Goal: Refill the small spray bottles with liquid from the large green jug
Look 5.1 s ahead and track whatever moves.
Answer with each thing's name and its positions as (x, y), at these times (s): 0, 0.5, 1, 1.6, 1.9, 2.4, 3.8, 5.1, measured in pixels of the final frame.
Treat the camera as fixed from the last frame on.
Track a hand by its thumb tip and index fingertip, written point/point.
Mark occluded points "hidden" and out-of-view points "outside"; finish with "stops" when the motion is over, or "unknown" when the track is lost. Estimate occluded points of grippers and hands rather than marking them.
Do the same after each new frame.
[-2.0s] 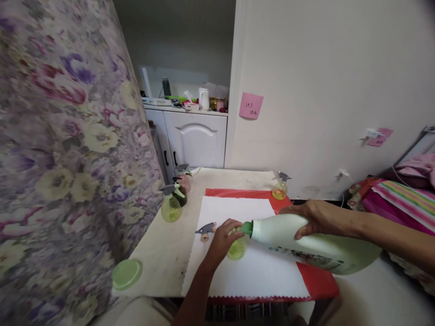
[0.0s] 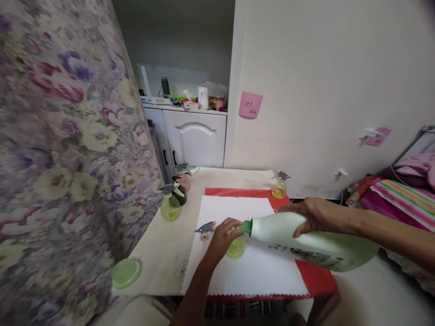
large green jug: (312, 241) (311, 241) (311, 241) (311, 241) (311, 242) (311, 242) (310, 227) (268, 211)
right hand: (294, 236)/(282, 220) (295, 237)/(285, 222) (294, 236)/(283, 220) (294, 236)/(281, 218) (294, 236)/(281, 218) (295, 235)/(280, 217) (313, 217)/(307, 200) (273, 223)/(277, 212)

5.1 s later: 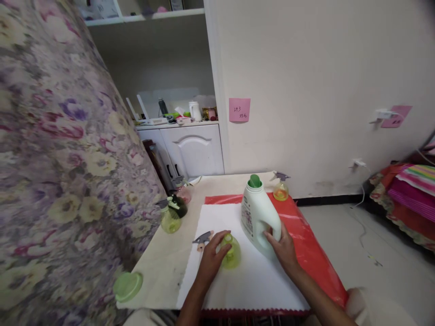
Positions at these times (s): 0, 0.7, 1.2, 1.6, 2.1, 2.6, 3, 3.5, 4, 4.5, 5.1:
yellow-green spray bottle body: (231, 253) (231, 253) (231, 253) (231, 253) (230, 256) (240, 281) (243, 285) (244, 283) stops
grey and pink spray head: (203, 239) (203, 239) (203, 239) (195, 237) (185, 243) (176, 240) (201, 240) (228, 251) (227, 250) (225, 250) (223, 249)
left hand: (229, 244)/(231, 233) (198, 255)/(198, 254) (203, 245)/(197, 244) (196, 243)/(197, 252) (191, 251)/(191, 248) (181, 248)/(176, 237) (208, 249)/(202, 240) (236, 260)/(230, 249) (238, 261)/(232, 248) (236, 260)/(231, 246) (232, 258)/(229, 246)
right hand: (266, 231)/(272, 218) (269, 270)/(264, 256) (259, 279)/(249, 265) (240, 275)/(241, 243) (228, 272)/(231, 240) (243, 305)/(240, 262) (245, 309)/(241, 263) unknown

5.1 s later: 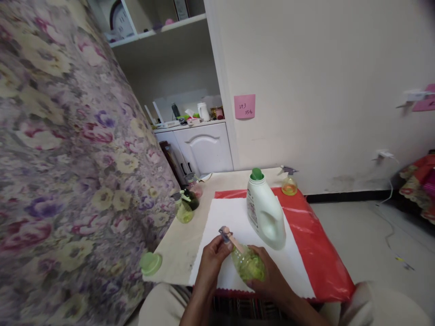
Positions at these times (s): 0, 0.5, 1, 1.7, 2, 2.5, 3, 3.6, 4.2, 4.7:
yellow-green spray bottle body: (249, 264) (250, 264) (251, 264) (252, 270) (252, 270) (251, 272) (252, 274) stops
right hand: (250, 282)/(249, 249) (251, 282)/(249, 246) (252, 280)/(252, 248) (254, 276)/(249, 250) (255, 275)/(249, 250) (256, 274)/(246, 253) (256, 275)/(246, 254) (258, 275)/(247, 257) (260, 270)/(248, 260) (260, 268)/(248, 259)

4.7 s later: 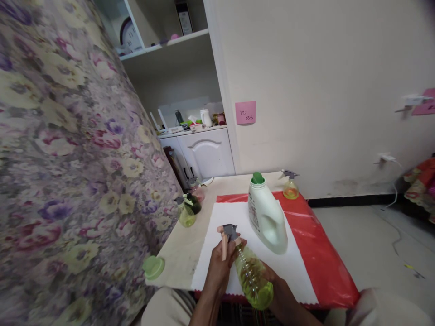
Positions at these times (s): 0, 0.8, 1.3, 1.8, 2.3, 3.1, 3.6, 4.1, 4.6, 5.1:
yellow-green spray bottle body: (255, 279) (256, 279) (254, 276) (258, 278) (263, 281) (253, 267) (257, 275) (253, 271) (254, 272) (249, 269)
left hand: (234, 240)/(238, 235) (237, 240)/(239, 236) (239, 242)/(234, 245) (237, 241)/(237, 239) (241, 242)/(245, 239) (232, 241)/(236, 240) (237, 242)/(242, 242) unknown
right hand: (262, 271)/(250, 263) (261, 264)/(250, 268) (254, 281)/(255, 257) unknown

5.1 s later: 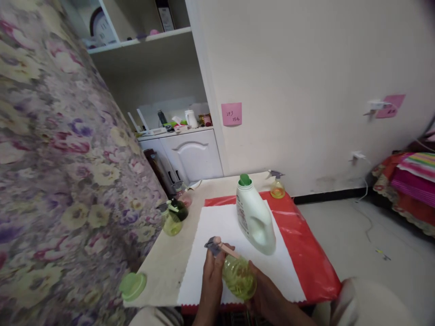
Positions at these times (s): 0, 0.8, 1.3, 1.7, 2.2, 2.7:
yellow-green spray bottle body: (239, 277) (242, 283) (241, 285) (237, 287) (236, 293) (253, 279)
grey and pink spray head: (215, 245) (225, 235) (221, 241) (218, 243) (223, 247) (249, 246)
left hand: (222, 250)/(224, 242) (216, 250)/(233, 245) (225, 251)/(234, 248) (220, 253)/(224, 240) (241, 278)/(236, 250) (237, 267)/(237, 246)
right hand: (247, 259)/(233, 273) (247, 260)/(236, 294) (246, 264)/(233, 292) (245, 270)/(231, 291) (250, 317)/(234, 275) (254, 306)/(250, 254)

